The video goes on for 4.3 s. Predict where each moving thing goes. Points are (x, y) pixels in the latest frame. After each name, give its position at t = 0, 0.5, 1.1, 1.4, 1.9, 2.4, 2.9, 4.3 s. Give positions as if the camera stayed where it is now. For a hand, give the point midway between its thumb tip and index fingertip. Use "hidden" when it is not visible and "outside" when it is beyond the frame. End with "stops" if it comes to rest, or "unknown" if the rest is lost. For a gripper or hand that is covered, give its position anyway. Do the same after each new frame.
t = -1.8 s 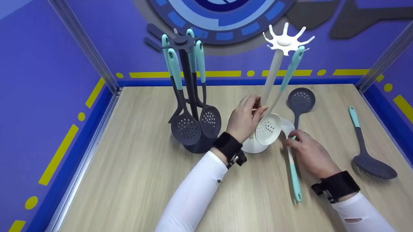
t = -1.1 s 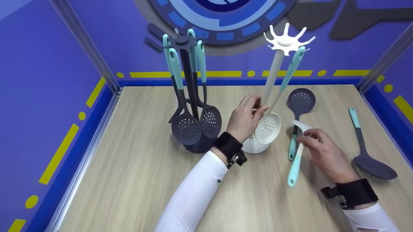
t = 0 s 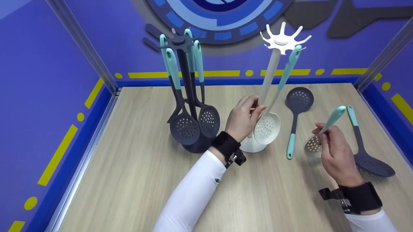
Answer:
white skimmer with teal handle: (323, 130) (324, 126) (329, 124) (328, 123) (324, 120) (320, 114) (315, 103) (302, 103)
right hand: (321, 132) (323, 130) (325, 128) (325, 127) (321, 126) (318, 121) (312, 112) (301, 111)

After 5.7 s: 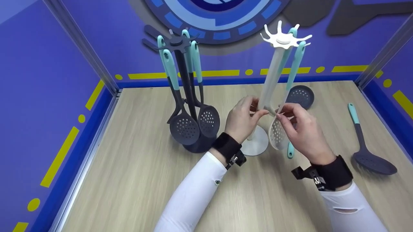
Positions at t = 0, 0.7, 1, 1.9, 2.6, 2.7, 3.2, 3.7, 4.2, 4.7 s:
right hand: (280, 116) (290, 121) (299, 134) (304, 148) (305, 143) (305, 141) (301, 128) (296, 128) (296, 126) (303, 122)

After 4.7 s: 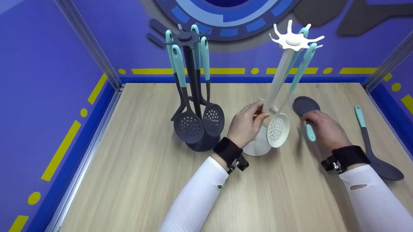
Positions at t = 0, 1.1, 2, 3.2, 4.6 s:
dark gray skimmer with teal handle: (308, 119) (345, 104) (340, 103) (336, 102) (324, 98)
right hand: (308, 124) (336, 107) (331, 110) (330, 108) (325, 106)

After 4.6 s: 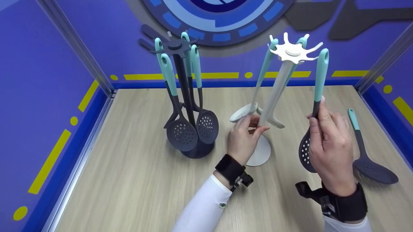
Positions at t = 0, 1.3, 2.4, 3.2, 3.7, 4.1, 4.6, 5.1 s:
dark gray skimmer with teal handle: (316, 108) (299, 111) (291, 105) stops
right hand: (318, 113) (296, 119) (286, 118) (285, 119) (286, 119) (287, 119) (290, 118) (296, 116)

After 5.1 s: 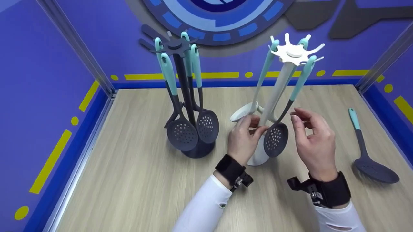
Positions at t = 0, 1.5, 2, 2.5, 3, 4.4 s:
dark gray skimmer with teal handle: (362, 146) (363, 145) (363, 146) (359, 140) (347, 129) (328, 120)
right hand: (296, 116) (357, 128) (360, 142) (357, 137) (346, 122) (329, 117)

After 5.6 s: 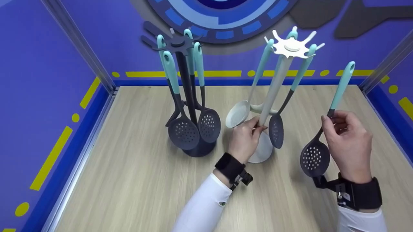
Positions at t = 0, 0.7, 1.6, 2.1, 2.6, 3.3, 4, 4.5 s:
dark gray skimmer with teal handle: (326, 121) (326, 121) (326, 122) (323, 123) (321, 123) (316, 125) (311, 127) (309, 127)
left hand: (267, 127) (265, 122) (271, 120) (266, 122) (264, 131) (258, 139) (263, 123) (266, 132)
right hand: (328, 119) (328, 120) (327, 121) (324, 122) (322, 124) (317, 125) (312, 127) (310, 128)

